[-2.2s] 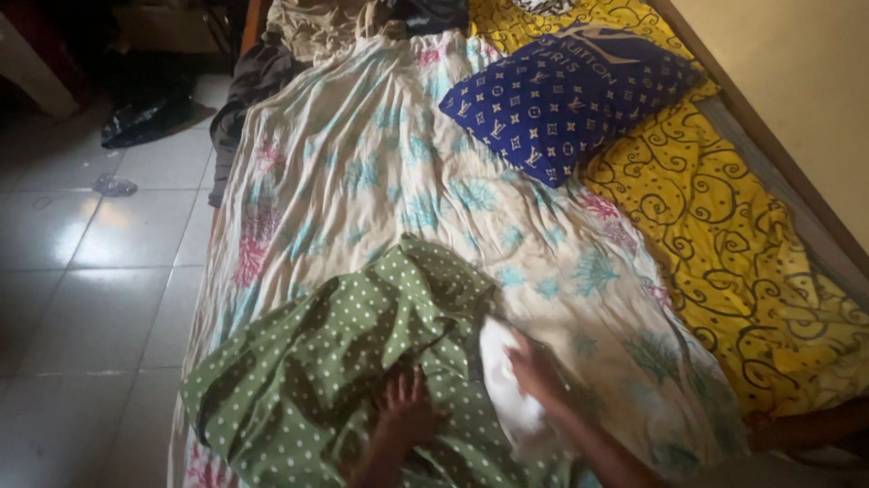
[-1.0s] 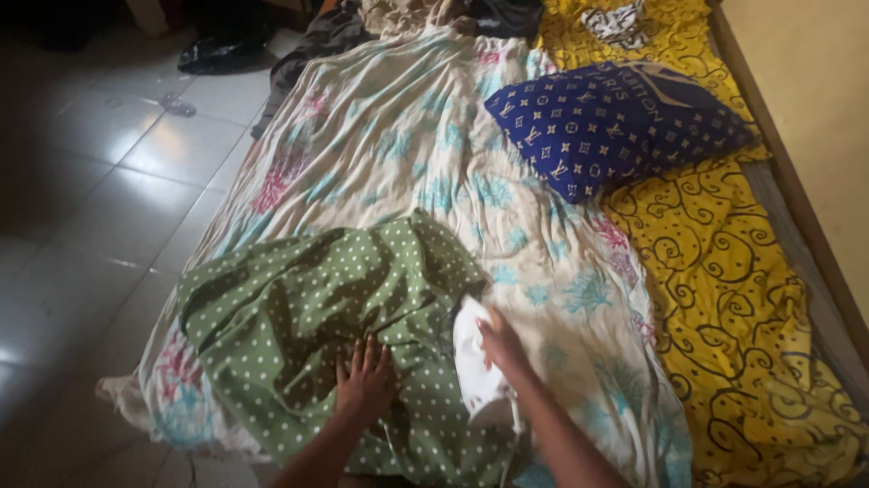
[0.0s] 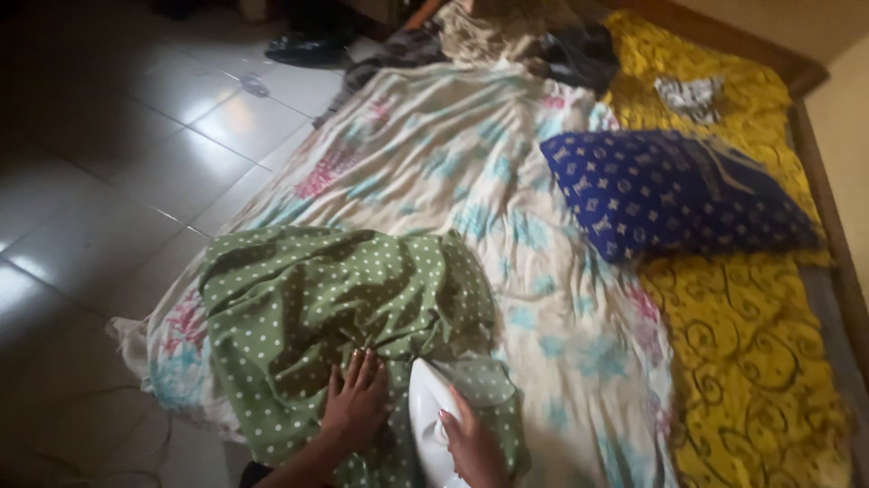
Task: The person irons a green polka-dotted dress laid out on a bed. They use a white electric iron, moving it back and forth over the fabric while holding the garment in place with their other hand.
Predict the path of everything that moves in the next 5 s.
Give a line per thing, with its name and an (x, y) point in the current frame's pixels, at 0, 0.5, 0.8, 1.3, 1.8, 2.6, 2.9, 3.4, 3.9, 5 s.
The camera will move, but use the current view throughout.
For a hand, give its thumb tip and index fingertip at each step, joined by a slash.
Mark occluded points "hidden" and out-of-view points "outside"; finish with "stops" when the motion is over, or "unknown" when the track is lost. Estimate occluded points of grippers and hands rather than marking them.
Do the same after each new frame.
white electric iron: (441, 427) (451, 389) (457, 394) (431, 429) (418, 404) (539, 422) (573, 445) (569, 427) stops
green polka-dotted dress: (350, 346) (350, 346) (350, 346) (350, 346) (350, 346) (350, 346) (350, 346) (333, 322) (321, 323) (310, 288)
left hand: (389, 408)/(381, 362) (390, 389)/(376, 342) (373, 380)/(354, 334) (347, 378)/(325, 336) (341, 394)/(330, 344) (339, 384)/(330, 361) (318, 366)/(322, 352) (378, 371)/(405, 359) (337, 321)/(367, 310) (392, 202)/(399, 191)
right hand: (442, 416)/(450, 393) (455, 347)/(469, 333) (458, 352)/(471, 336) (429, 416)/(428, 383) (405, 377)/(406, 349) (543, 395)/(564, 382) (581, 423)/(608, 408) (419, 404)/(437, 396) (402, 452)/(425, 451) (375, 359)/(388, 344)

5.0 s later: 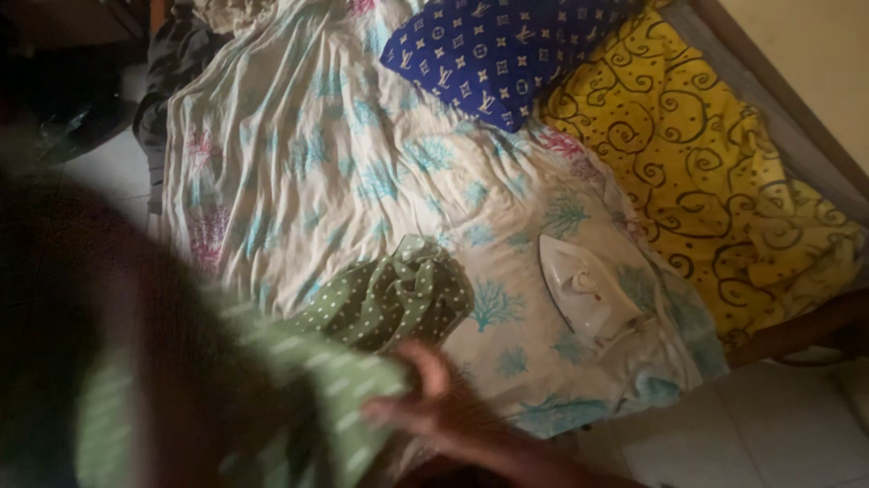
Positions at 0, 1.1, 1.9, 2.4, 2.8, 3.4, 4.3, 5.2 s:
white electric iron: (587, 290) (576, 288) (455, 353) (456, 305) (487, 369) (467, 305) (485, 318) (512, 329)
green polka-dotted dress: (292, 373) (353, 351) (338, 351) stops
left hand: (291, 244)/(288, 229) (514, 413)/(503, 377) (422, 373)/(391, 322) (423, 389)/(386, 323) (419, 389)/(383, 323) (406, 408)/(386, 334) (453, 417)/(410, 363) (455, 416)/(406, 364)
right hand: (398, 401)/(397, 373) (565, 268)/(584, 247) (442, 331)/(448, 303) (440, 275)/(449, 259) (477, 346)/(475, 315) (451, 277)/(456, 260) (473, 282)/(479, 273) (505, 302)/(505, 284)

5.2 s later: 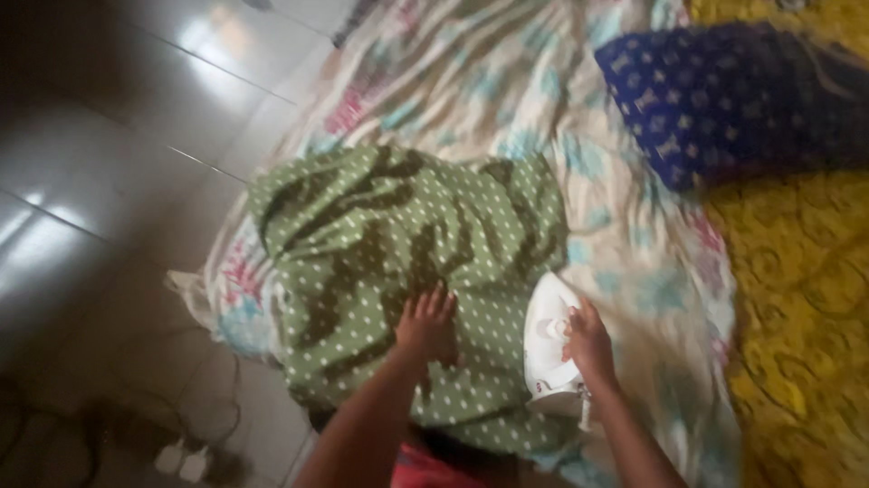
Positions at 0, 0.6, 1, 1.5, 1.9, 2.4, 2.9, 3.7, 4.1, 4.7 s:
white electric iron: (557, 336) (538, 354) (538, 351) (531, 332) (524, 365) (537, 306) (538, 370) (519, 331) (537, 339) (539, 319)
left hand: (457, 361)/(451, 294) (459, 360)/(450, 293) (460, 354)/(459, 289) (456, 351)/(453, 285) (456, 349)/(452, 277) (455, 352)/(451, 281) (459, 349)/(454, 280) (458, 346)/(447, 269) (464, 339)/(455, 268) (454, 349)/(447, 272)
right hand: (571, 310)/(579, 299) (547, 326)/(545, 307) (547, 332)/(559, 321) (538, 305)/(542, 286) (535, 343)/(547, 329) (549, 268)/(568, 265) (540, 350)/(539, 324) (519, 312)/(520, 289) (544, 317)/(559, 304) (539, 287)/(552, 272)

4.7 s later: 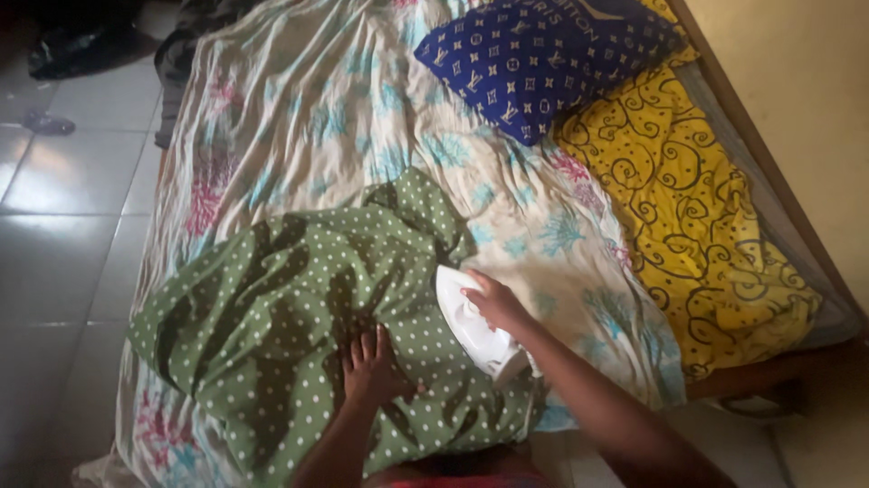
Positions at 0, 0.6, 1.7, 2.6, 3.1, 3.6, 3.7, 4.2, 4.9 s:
white electric iron: (478, 321) (477, 362) (500, 354) (479, 298) (482, 340) (457, 343) (458, 333) (464, 297) (477, 369)
left hand: (419, 391)/(376, 323) (425, 387)/(387, 329) (408, 363)/(386, 332) (434, 392)/(391, 336) (424, 397)/(380, 331) stops
right hand: (463, 294)/(468, 273) (470, 337)/(475, 314) (492, 331)/(484, 305) (471, 256)/(488, 244) (472, 309)/(480, 314) (454, 309)/(470, 286) (454, 298)/(470, 279) (461, 263)/(473, 251) (472, 348)/(469, 325)

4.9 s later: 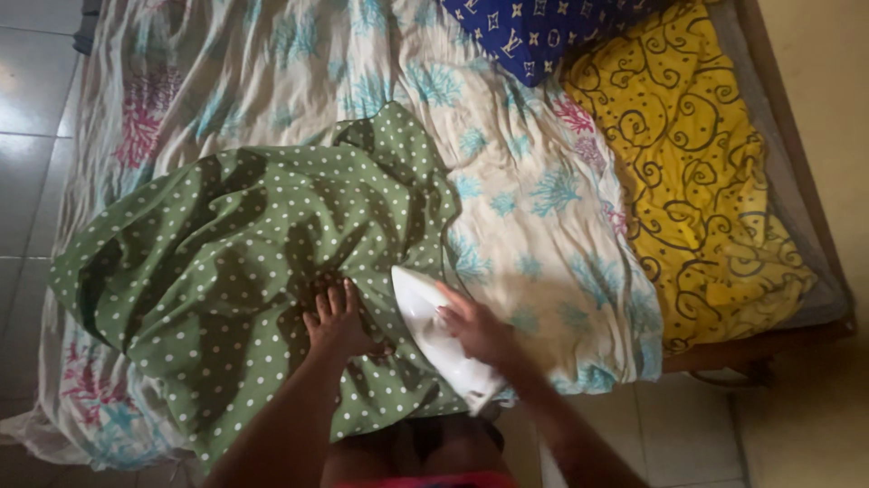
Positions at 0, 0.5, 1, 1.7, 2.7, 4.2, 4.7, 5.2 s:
white electric iron: (445, 335) (429, 302) (431, 258) (450, 329) (458, 364) (433, 315) (451, 250) (462, 271)
left hand: (388, 355)/(343, 280) (388, 357)/(342, 281) (390, 357)/(341, 282) (379, 362)/(340, 302) (372, 374)/(335, 300) (410, 301)/(386, 264) (413, 321)/(383, 274) (407, 324)/(382, 275)
right hand: (442, 314)/(441, 288) (422, 270)/(436, 248) (424, 218)/(439, 203) (442, 312)/(439, 282) (445, 358)/(430, 321) (426, 291)/(441, 273) (445, 216)/(457, 199) (456, 238)/(470, 219)

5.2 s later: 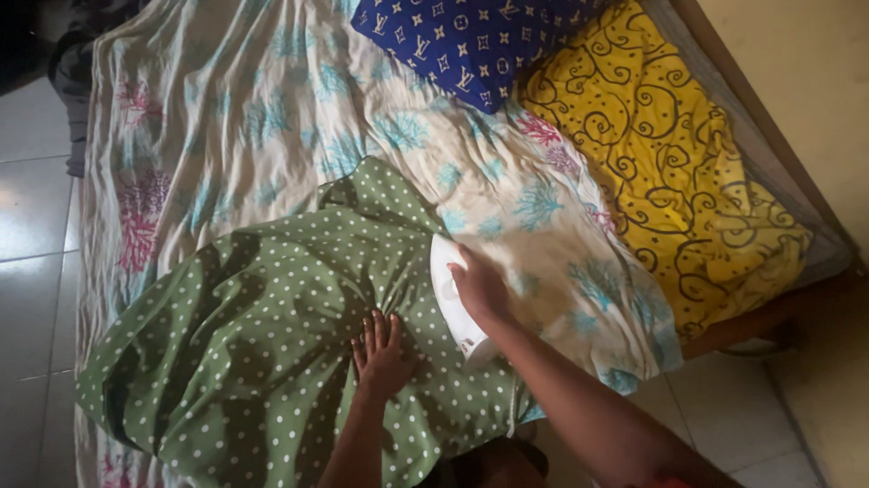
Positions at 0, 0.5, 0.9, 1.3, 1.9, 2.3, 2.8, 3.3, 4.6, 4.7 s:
white electric iron: (463, 296) (479, 320) (489, 349) (471, 334) (450, 319) (461, 338) (489, 373) (467, 317) (484, 358) (486, 368)
green polka-dotted dress: (292, 339) (292, 339) (292, 339) (306, 299) (301, 349) (291, 354) (305, 355) stops
left hand: (423, 357)/(390, 314) (418, 373)/(395, 332) (440, 406)/(405, 359) (438, 362)/(424, 373) (435, 367)/(426, 387) (414, 366)/(412, 367) (422, 398)/(393, 357) (421, 403)/(394, 363) stops
right hand: (451, 266)/(461, 245) (464, 286)/(477, 267) (477, 326)/(484, 300) (461, 316)/(472, 290) (434, 283)/(444, 262) (446, 310)/(449, 286) (481, 349)/(487, 321) (457, 288)/(465, 267) (472, 340)/(464, 310) (480, 360)/(469, 325)

